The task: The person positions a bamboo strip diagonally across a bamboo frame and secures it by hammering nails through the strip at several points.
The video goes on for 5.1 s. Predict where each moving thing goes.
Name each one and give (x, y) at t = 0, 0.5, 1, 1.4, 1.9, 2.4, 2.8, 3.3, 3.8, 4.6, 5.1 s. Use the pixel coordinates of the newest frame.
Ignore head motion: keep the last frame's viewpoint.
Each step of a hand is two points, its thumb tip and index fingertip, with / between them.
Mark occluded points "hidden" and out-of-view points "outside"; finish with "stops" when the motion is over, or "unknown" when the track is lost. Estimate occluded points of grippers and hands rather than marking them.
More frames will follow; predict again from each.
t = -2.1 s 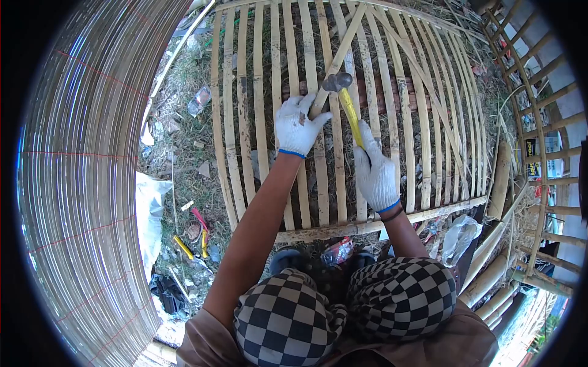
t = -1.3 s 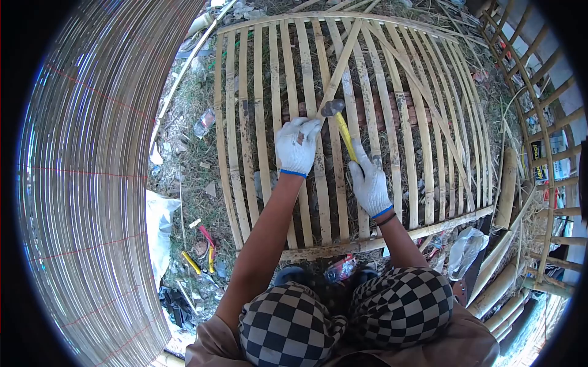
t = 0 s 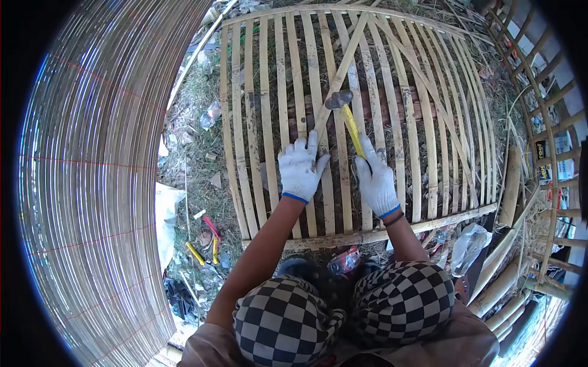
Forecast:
yellow-handled hammer: (349, 119) (354, 108) (336, 119) (343, 100) (308, 84) (330, 77) (315, 84) (320, 80) (315, 81) (353, 114) (357, 114)
left hand: (324, 157)/(312, 132) (323, 157)/(312, 133) (322, 154)/(312, 130) (323, 156)/(312, 131) (319, 152)/(311, 131) (324, 134)/(313, 121) (321, 128)/(317, 117) (321, 123)/(318, 117) (320, 125)/(317, 118) (322, 120)/(321, 117) (323, 119)/(321, 118)
right hand: (360, 161)/(363, 133) (366, 166)/(370, 131) (361, 168)/(357, 135) (338, 149)/(354, 131) (318, 116)/(330, 118) (330, 114)/(340, 118) (324, 116)/(335, 118) (326, 114)/(335, 118) (323, 114)/(334, 118) (358, 152)/(368, 124) (356, 156)/(368, 129)

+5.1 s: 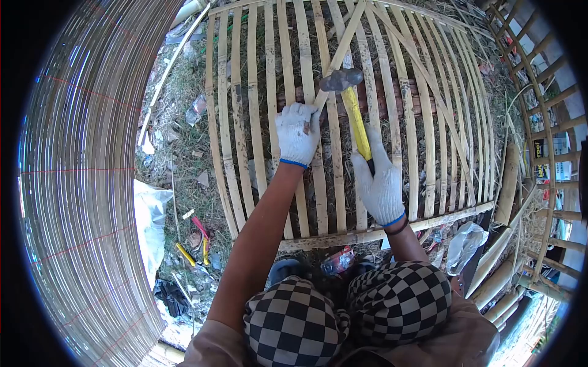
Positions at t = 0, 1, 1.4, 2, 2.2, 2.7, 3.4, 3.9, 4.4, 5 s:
yellow-handled hammer: (354, 110) (413, 147) (485, 253) (436, 270) (424, 265) stops
long bamboo strip: (322, 97) (322, 99) (325, 97) (328, 94) (331, 92) (321, 104) (320, 103) (320, 100) (313, 85) (311, 88)
left hand: (316, 113)/(315, 113) (322, 116)/(317, 108) (322, 116)/(316, 106) (323, 117)/(318, 107) (325, 117)/(319, 108) (323, 120)/(307, 115) (322, 121)/(302, 122) (322, 119)/(303, 119) (320, 97)/(299, 99) (311, 102)/(297, 92)
right hand: (352, 156)/(366, 127) (398, 184)/(400, 195) (463, 266)/(458, 271) (425, 288)/(428, 289) (440, 278)/(446, 276) (469, 231)/(471, 227) (457, 248)/(454, 249) (415, 238)/(407, 238) (419, 224)/(412, 225) (435, 208)/(433, 206)

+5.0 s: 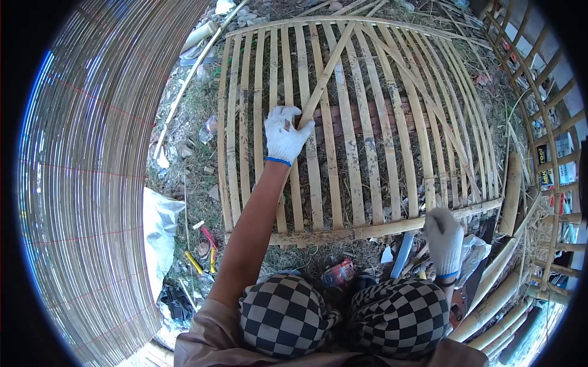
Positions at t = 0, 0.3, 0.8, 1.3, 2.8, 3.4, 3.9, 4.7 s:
yellow-handled hammer: (423, 273) (423, 273) (423, 273) (423, 273) hidden hidden (422, 280) (356, 127)
left hand: (310, 123)/(297, 114) (313, 124)/(304, 121) (310, 120)/(303, 117) (312, 115)/(304, 111) stops
right hand: (428, 219)/(426, 217) (362, 134)/(359, 129) (315, 105)/(315, 105) (314, 106)/(315, 104) (383, 152)/(396, 151) (409, 275)/(428, 267) (422, 304)/(428, 301) (369, 164)/(367, 173)

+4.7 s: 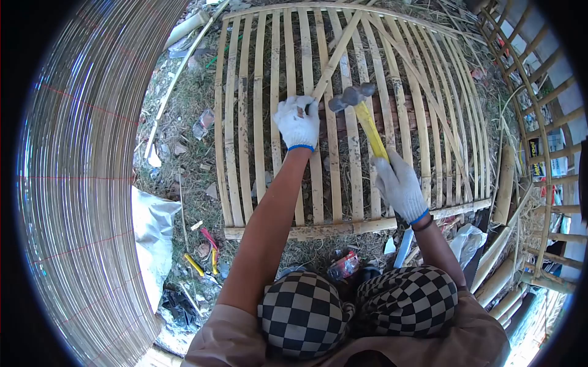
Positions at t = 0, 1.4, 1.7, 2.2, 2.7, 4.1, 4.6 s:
yellow-handled hammer: (367, 122) (343, 94) (344, 83) (332, 82) (339, 77) (328, 112) (347, 77)
long bamboo strip: (318, 94) (318, 94) (317, 94) (313, 101) stops
left hand: (313, 104)/(310, 103) (313, 104)/(310, 104) (312, 104)/(310, 104) (313, 121)/(300, 109) stops
right hand: (379, 158)/(376, 167) (351, 136)/(361, 136) (353, 128)/(363, 128) (355, 126)/(363, 96) (359, 134)/(365, 98) (359, 146)/(348, 115) (364, 123)/(366, 92)

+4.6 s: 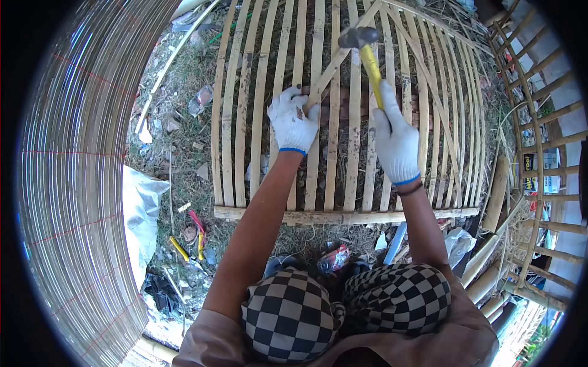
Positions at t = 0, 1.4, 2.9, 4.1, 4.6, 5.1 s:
yellow-handled hammer: (369, 64) (352, 85) (312, 246) (319, 243) stops
slatted bamboo frame: (363, 106) (363, 106) (363, 106) (376, 91) (375, 82) (385, 87)
long bamboo strip: (318, 89) (315, 93) (338, 73) stops
left hand: (315, 107)/(307, 98) (316, 124)/(299, 110) (212, 196)/(190, 179) (226, 156)/(243, 149) (274, 153)/(275, 143) (282, 147)/(277, 138)
right hand: (373, 114)/(380, 84) (364, 136)/(369, 105) (341, 257)/(339, 237) (367, 198)/(361, 187) (353, 135)/(343, 128) (364, 112)/(351, 110)

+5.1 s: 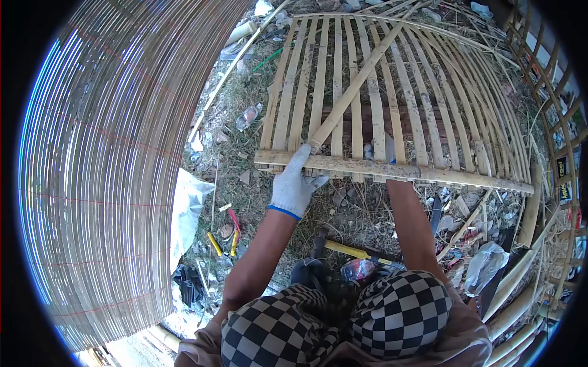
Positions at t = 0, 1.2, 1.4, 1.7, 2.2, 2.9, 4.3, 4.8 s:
slatted bamboo frame: (393, 96) (393, 116) (374, 114) stops
long bamboo strip: (355, 87) (355, 87) (359, 107) (358, 110) (359, 108) (353, 118) (353, 113) (354, 112)
reddish-brown wooden beam: (388, 124) (382, 169) stops
left hand: (306, 148)/(305, 144) (306, 169)/(277, 150) (304, 169)/(284, 153) (310, 173)/(291, 159) (319, 177)/(278, 149) (320, 175)/(281, 147) (319, 171)/(281, 146) (318, 169)/(277, 142)
right hand: (386, 125)/(375, 125) (341, 185)/(338, 170) (333, 175)/(325, 165) (331, 173)/(326, 163) (330, 175)/(325, 161) (329, 171)/(326, 160) (328, 168)/(328, 149) (346, 261)/(351, 247)

